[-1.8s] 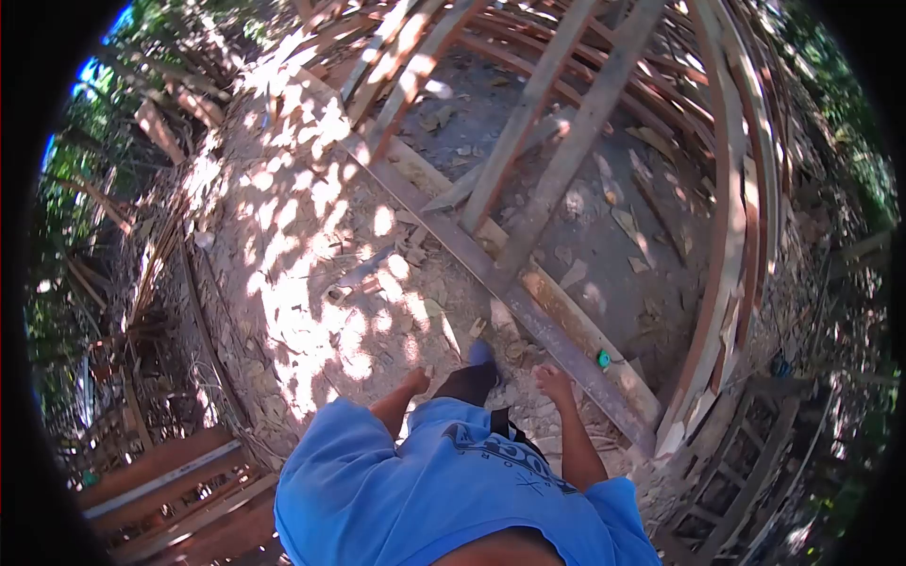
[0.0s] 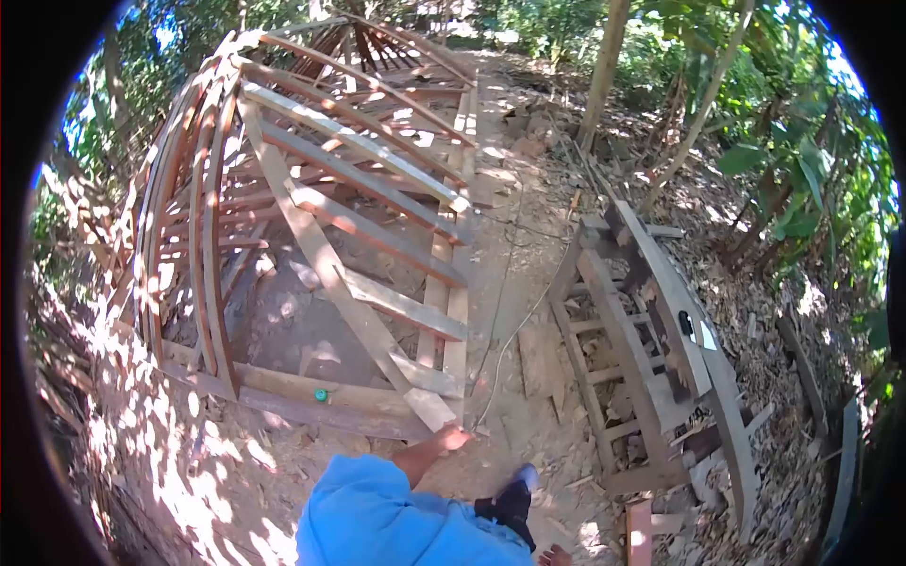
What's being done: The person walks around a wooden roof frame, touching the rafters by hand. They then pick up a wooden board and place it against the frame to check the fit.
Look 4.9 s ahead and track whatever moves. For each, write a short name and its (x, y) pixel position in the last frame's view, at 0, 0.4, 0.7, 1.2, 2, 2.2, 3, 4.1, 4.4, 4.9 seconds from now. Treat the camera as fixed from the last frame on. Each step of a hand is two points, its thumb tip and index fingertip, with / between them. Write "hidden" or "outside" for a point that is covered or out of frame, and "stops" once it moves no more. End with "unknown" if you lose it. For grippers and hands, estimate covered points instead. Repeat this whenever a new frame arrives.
left hand: (469, 437)/(469, 426) (479, 438)/(477, 438) (495, 372)/(491, 382) (490, 227)/(487, 236) (487, 187)/(485, 190) (483, 168)/(481, 173) (496, 120)/(495, 124) (484, 81)/(484, 84) (478, 88)/(477, 91) (476, 83)/(475, 85)
right hand: (549, 549)/(549, 547) (597, 466)/(599, 463) (605, 338)/(603, 342) (578, 295)/(577, 297) (527, 152)/(529, 156) (537, 161)/(541, 164) (539, 122)/(543, 125) (519, 98)/(519, 100) (512, 87)/(513, 88) (507, 77)/(509, 79)

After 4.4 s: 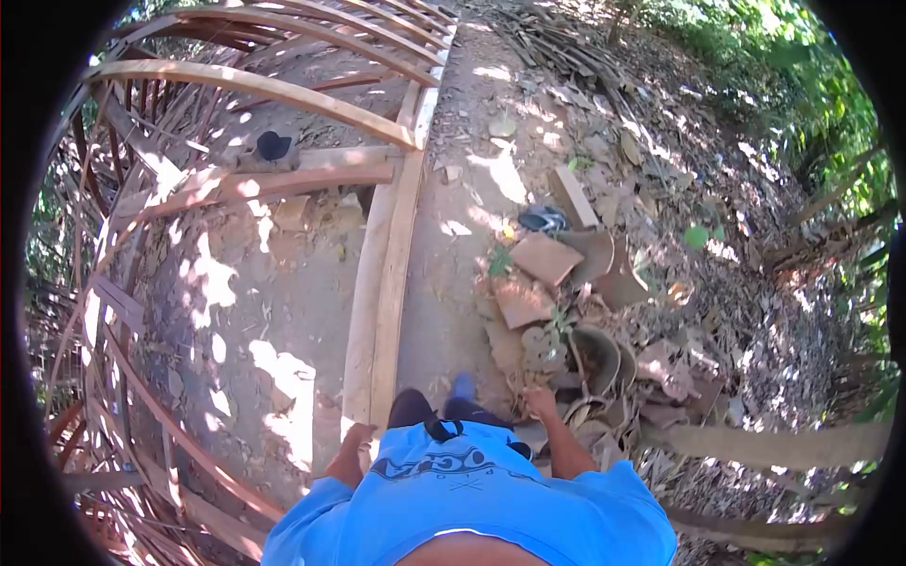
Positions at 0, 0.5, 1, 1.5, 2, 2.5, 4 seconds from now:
left hand: (373, 426)/(373, 427) (395, 230)/(391, 237) (461, 81)/(458, 86) (440, 92)/(439, 95) (464, 42)/(461, 44) (477, 21)/(473, 24) outside
right hand: (523, 394)/(524, 398) (520, 227)/(527, 230) (524, 145)/(521, 151) (528, 44)/(527, 48) (528, 36)/(527, 38) (532, 31)/(533, 33) outside

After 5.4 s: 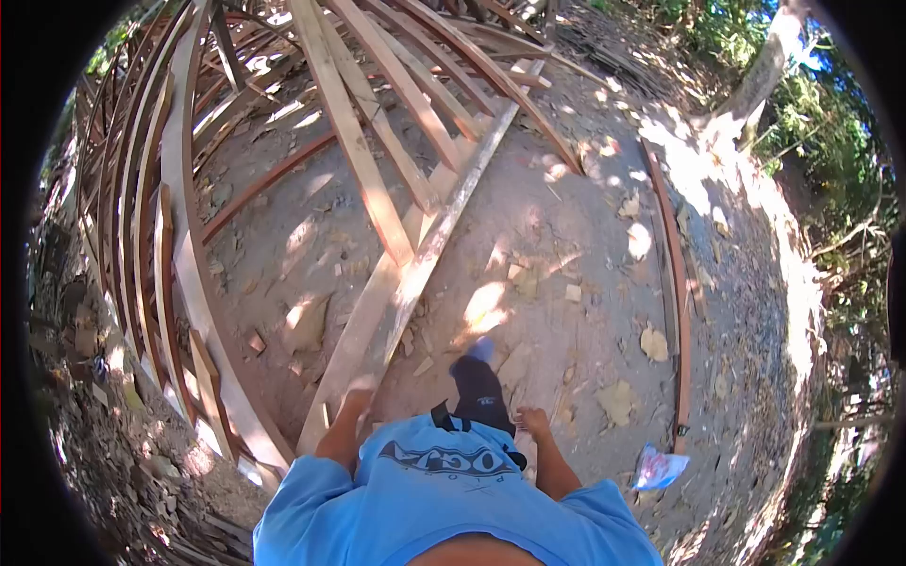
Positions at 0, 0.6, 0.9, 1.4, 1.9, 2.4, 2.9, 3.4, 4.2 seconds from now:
weathered pale board with reddish edge: (488, 74) (488, 74) (488, 74) (488, 74) (488, 74) (488, 74) (460, 53) (471, 51) (520, 46)
left hand: (372, 396)/(365, 396) (472, 218)/(472, 224) (469, 235)/(461, 238) (500, 106)/(498, 108) (487, 110)/(489, 123) (495, 48)/(495, 57) (462, 30)/(454, 38) (473, 23)/(465, 32) (522, 27)/(517, 33)
right hand: (522, 408)/(516, 411) (559, 242)/(558, 242) (568, 214)/(569, 222) (576, 171)/(578, 177) (567, 115)/(568, 119) (553, 78)/(556, 84) (506, 60)/(506, 65) (510, 59)/(510, 68) (557, 56)/(557, 63)

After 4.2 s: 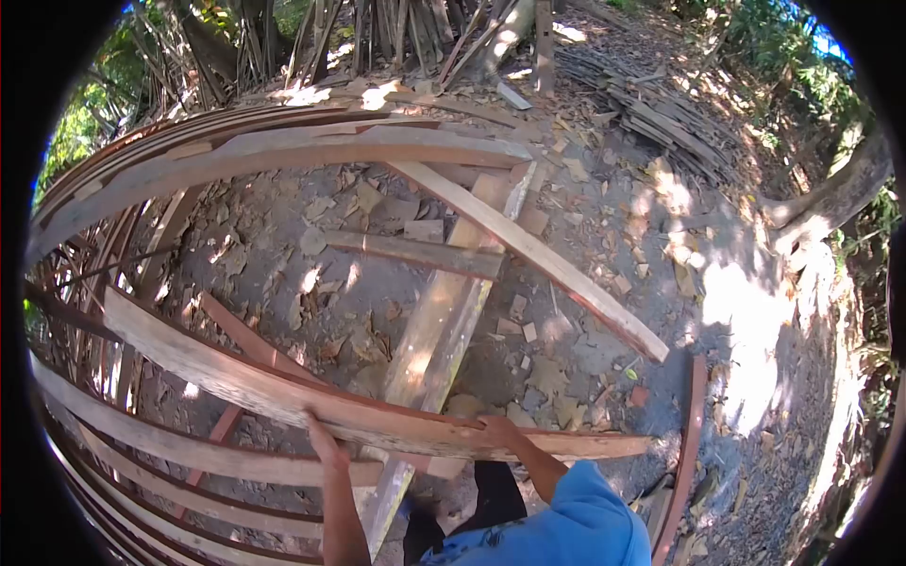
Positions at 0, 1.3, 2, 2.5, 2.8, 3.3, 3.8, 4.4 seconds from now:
weathered pale board with reddish edge: (347, 415) (361, 330) stops
reddish board with bevel-cut end: (283, 366) (304, 395) (317, 398) (326, 377) (327, 374) (325, 377) (324, 366) (310, 381)
left hand: (304, 412)/(313, 401) (424, 444)/(423, 439) (430, 551)/(434, 552) (428, 538)/(430, 536) (433, 550)/(435, 551) (425, 536)/(429, 539) (422, 515)/(423, 517) (422, 552)/(419, 548)
right hand: (465, 433)/(476, 423) (446, 436)/(455, 431) (450, 424)/(458, 426) (460, 395)/(471, 402) (478, 396)/(487, 402) (470, 408)/(470, 418) (471, 396)/(467, 411) (473, 399)/(477, 398)

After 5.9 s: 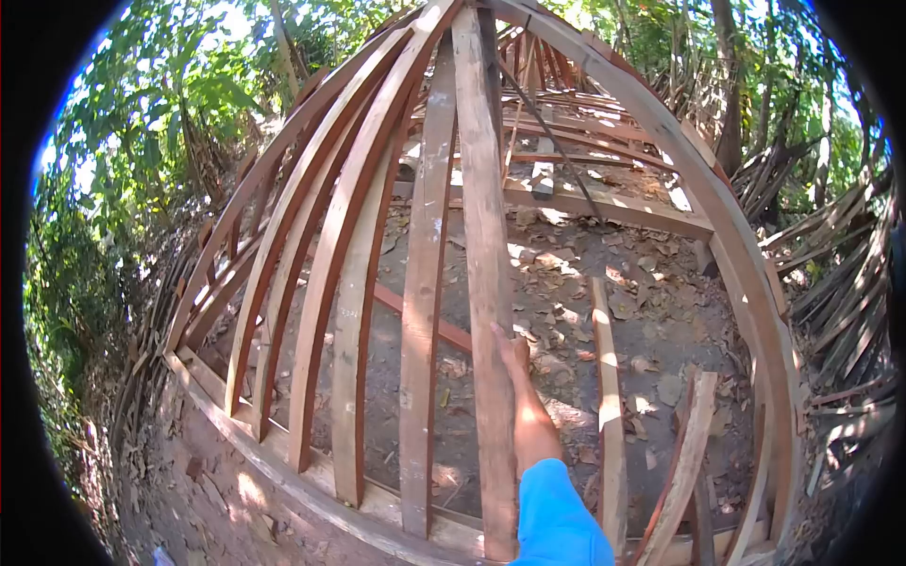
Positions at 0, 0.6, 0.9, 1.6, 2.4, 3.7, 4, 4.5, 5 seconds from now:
pale tan rafter with red side: (287, 205) (287, 205) (287, 205) (287, 205) (287, 205) (294, 278) (295, 267) (277, 242) (272, 239)

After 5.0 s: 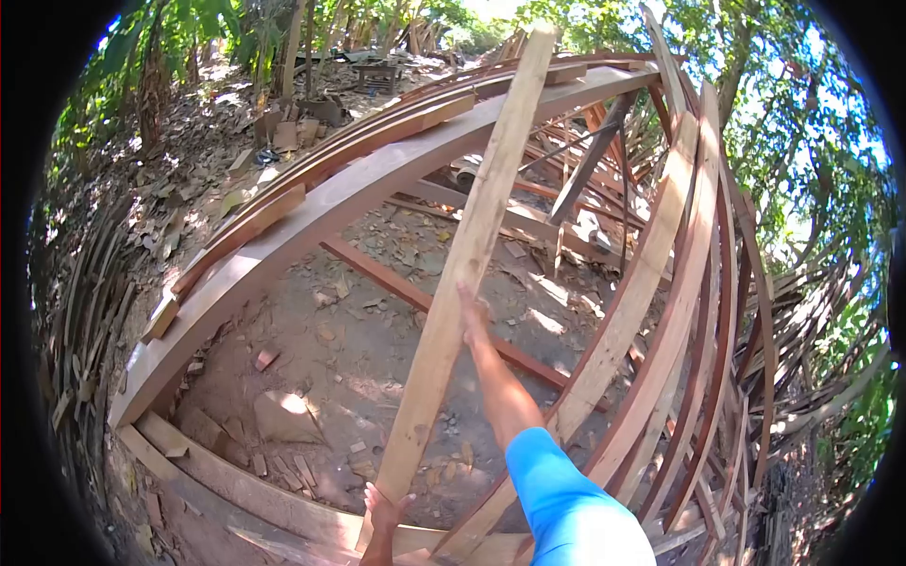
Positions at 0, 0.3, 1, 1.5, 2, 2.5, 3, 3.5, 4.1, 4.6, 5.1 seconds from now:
pale tan rafter with red side: (464, 272) (447, 277) (443, 260) (441, 261) (440, 243) (424, 231) (426, 259) (429, 256) (422, 239) (376, 283) (376, 283)
tan rafter with dark line marks: (620, 325) (620, 325) (626, 321) (590, 291) (567, 289) stops
smooth pinkish rafter: (677, 318) (677, 318) (677, 318) (677, 318) (677, 318) (696, 327) (678, 310) (616, 303) (532, 376) stops
left hand: (415, 498)/(367, 485) (401, 459)/(366, 452) (439, 357)/(425, 365) (436, 356)/(422, 362) (440, 359)/(430, 366) (440, 361)/(429, 368) (442, 356)/(431, 368) (437, 358)/(426, 368) (451, 365)/(430, 370) outside outside
right hand: (462, 285)/(459, 290) (502, 303)/(519, 298) (639, 318)/(624, 325) (602, 293)/(584, 301) (579, 285)/(561, 299) (669, 322)/(698, 323) (664, 315)/(694, 308) (619, 302)/(650, 285) (626, 421)/(644, 406) outside outside

